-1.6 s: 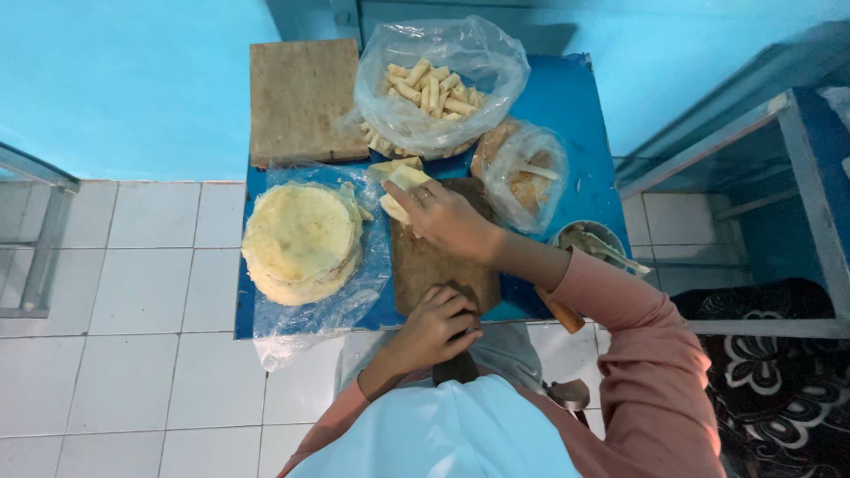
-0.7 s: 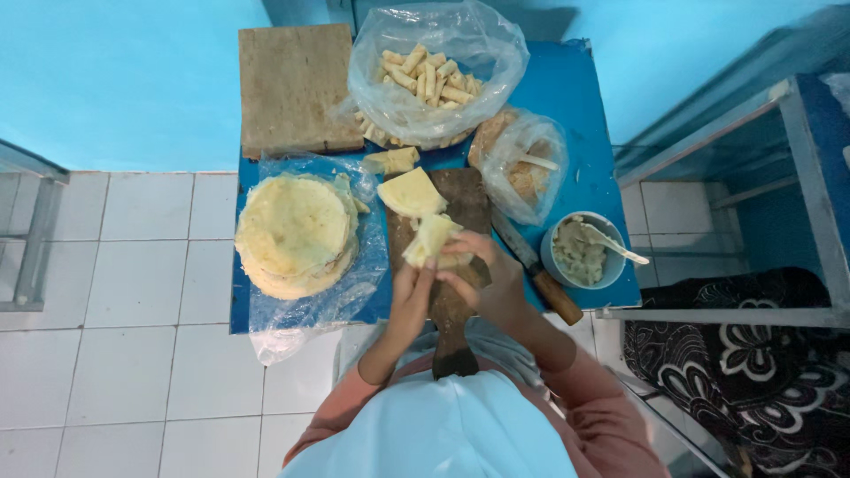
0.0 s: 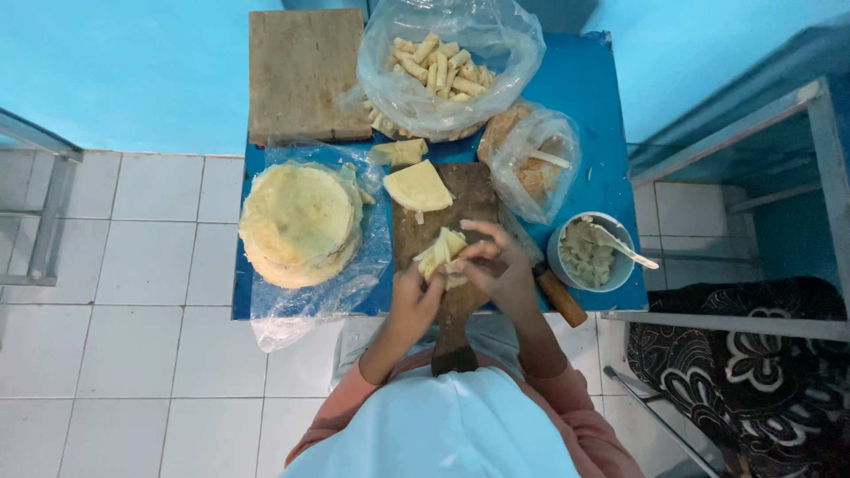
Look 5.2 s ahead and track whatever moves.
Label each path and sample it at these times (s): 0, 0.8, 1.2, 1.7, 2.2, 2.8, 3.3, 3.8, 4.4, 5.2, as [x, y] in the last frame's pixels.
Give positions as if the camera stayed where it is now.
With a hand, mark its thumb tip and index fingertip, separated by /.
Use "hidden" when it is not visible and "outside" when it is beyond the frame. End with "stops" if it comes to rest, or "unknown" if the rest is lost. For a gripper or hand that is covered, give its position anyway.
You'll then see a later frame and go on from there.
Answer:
small stack of quarter-cut pastry wrappers: [441, 252] [395, 256] [403, 258] [439, 259] [421, 259] [426, 273] [421, 275] [421, 276] [421, 276] [398, 268]
thin triangular pastry wrapper: hidden hidden hidden hidden [470, 225] [452, 261] [466, 228] [459, 250] [464, 252] [466, 264]
left hand: [441, 269]/[442, 252] [380, 264]/[390, 260] [390, 267]/[397, 266] [435, 279]/[445, 264] [402, 271]/[409, 247] [441, 270]/[436, 270] [411, 269]/[404, 278] [414, 269]/[411, 271] [419, 269]/[411, 271] [461, 266]/[450, 257]
right hand: [461, 265]/[468, 224] [499, 221]/[517, 189] [485, 237]/[489, 211] [449, 276]/[463, 237] [494, 234]/[507, 205] [476, 264]/[485, 246] [491, 245]/[480, 235] [487, 258]/[476, 243] [492, 253]/[498, 223] [479, 262]/[491, 225]

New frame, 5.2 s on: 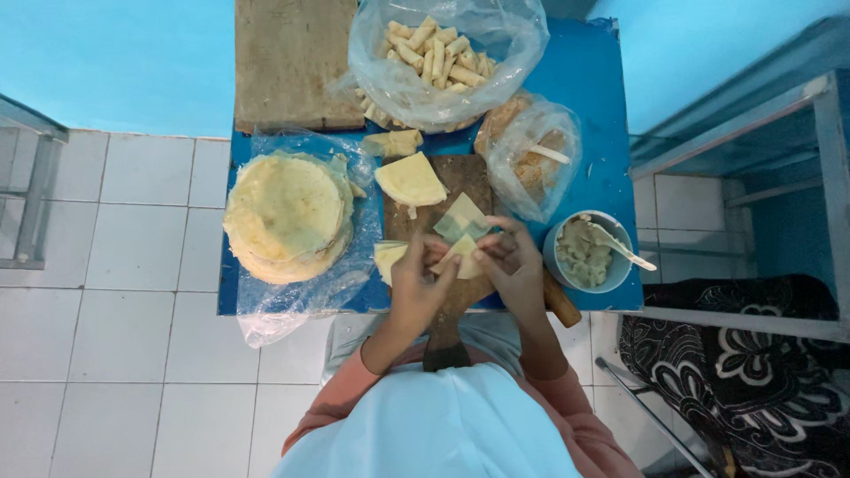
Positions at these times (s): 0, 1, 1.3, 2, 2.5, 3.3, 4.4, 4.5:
small stack of quarter-cut pastry wrappers: [392, 260] [409, 266] stops
thin triangular pastry wrapper: [461, 258] [460, 238] stops
thin triangular pastry wrapper: hidden hidden [408, 258] [441, 260] [475, 261] [468, 269] hidden hidden
thin triangular pastry wrapper: hidden hidden hidden hidden [379, 249] [384, 234] [473, 269] [474, 269]
left hand: [456, 259]/[445, 250] [407, 282]/[406, 274] [386, 238]/[385, 236] [431, 263]/[429, 260] [366, 233]/[365, 235] [454, 278]/[458, 248] [474, 294]/[467, 271] [473, 293]/[466, 271]
right hand: [474, 256]/[488, 218] [446, 279]/[454, 253] [440, 276]/[451, 246] [429, 283]/[464, 232] [489, 263]/[515, 225] [477, 274]/[494, 237] [486, 277]/[503, 236] [487, 277]/[504, 236]

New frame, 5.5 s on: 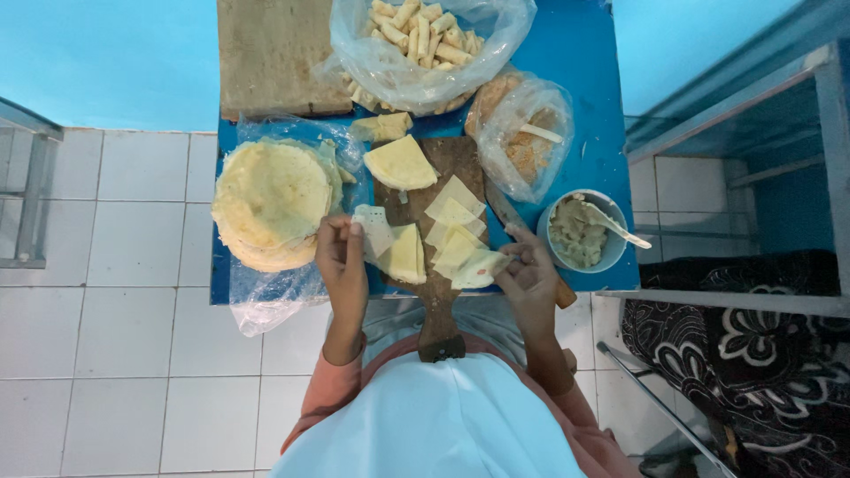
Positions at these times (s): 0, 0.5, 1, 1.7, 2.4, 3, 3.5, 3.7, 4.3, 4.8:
small stack of quarter-cut pastry wrappers: [402, 254] [402, 254] [411, 250] [407, 247] [397, 212] [389, 217] stops
thin triangular pastry wrapper: [478, 270] [462, 272] stops
thin triangular pastry wrapper: [373, 230] [381, 228] [414, 236] [408, 231] [394, 200] stops
left hand: [356, 225]/[356, 227] [376, 229]/[369, 228] [418, 268]/[408, 240] [407, 281]/[405, 236] [416, 242]/[397, 212] [444, 281]/[435, 253] [443, 283]/[437, 257] [443, 283]/[437, 258] [445, 292]/[443, 271] [455, 299]/[455, 277]
right hand: [497, 267]/[514, 227] [478, 275]/[487, 240] [474, 276]/[489, 238] [615, 246]/[619, 223] [580, 244]/[563, 229] [602, 235]/[583, 213] [594, 246]/[574, 228] [588, 252]/[574, 233] [554, 272]/[524, 252] [490, 275]/[470, 245]

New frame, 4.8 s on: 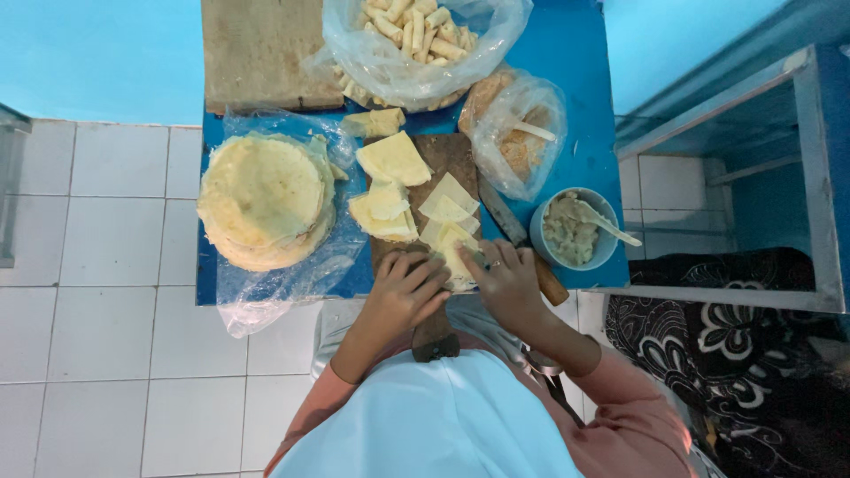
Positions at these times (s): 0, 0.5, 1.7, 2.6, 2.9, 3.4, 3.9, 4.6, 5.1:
right hand: [481, 272]/[460, 243] [486, 261]/[468, 236] [493, 243]/[463, 225] [481, 248]/[455, 224] [488, 234]/[461, 203] [477, 225]/[461, 194] [476, 232]/[454, 202] [580, 252]/[580, 243] [584, 244]/[574, 223]

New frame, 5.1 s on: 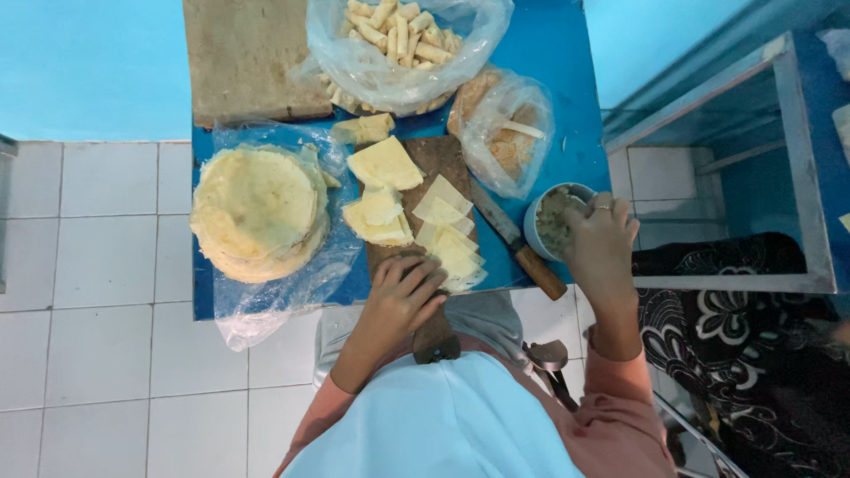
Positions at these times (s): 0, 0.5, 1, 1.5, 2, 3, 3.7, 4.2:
right hand: [579, 238]/[568, 218] [571, 251]/[564, 239] [588, 235]/[567, 223] [481, 229]/[461, 208] [476, 221]/[456, 199] [473, 210]/[451, 180] [481, 240]/[458, 218] [537, 139]/[547, 117]

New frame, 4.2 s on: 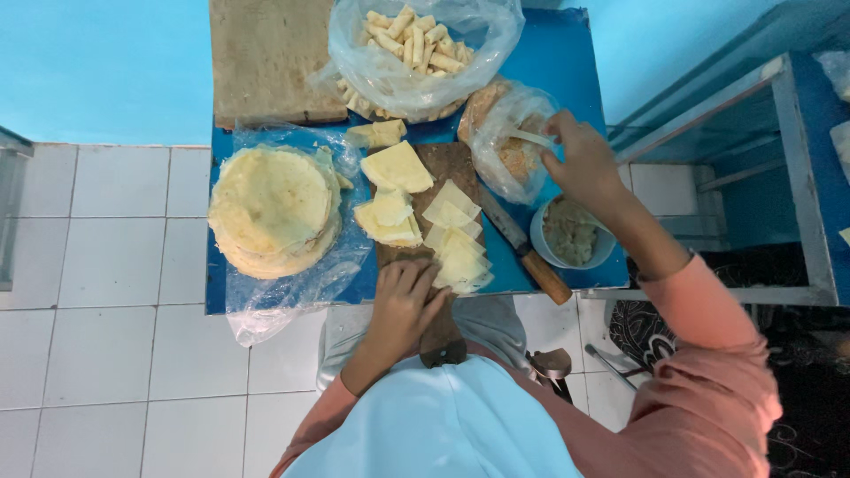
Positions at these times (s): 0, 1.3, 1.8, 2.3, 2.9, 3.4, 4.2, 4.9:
white plastic spoon: [530, 137] [532, 134] [557, 138] [555, 137] [552, 136] [504, 232] [467, 263] [548, 187]
left hand: [446, 294]/[439, 267] [430, 277]/[423, 268] [422, 277]/[418, 267] [424, 275]/[420, 264] [423, 274]/[419, 262] [419, 273]/[414, 259] [416, 268]/[411, 251] [418, 269]/[422, 260]
right hand: [542, 150]/[552, 130] [548, 125]/[567, 103] [590, 129]/[607, 115] [587, 129]/[603, 116] [586, 128]/[602, 113] [542, 225]/[556, 208] [502, 279]/[509, 282] [572, 208]/[589, 204]

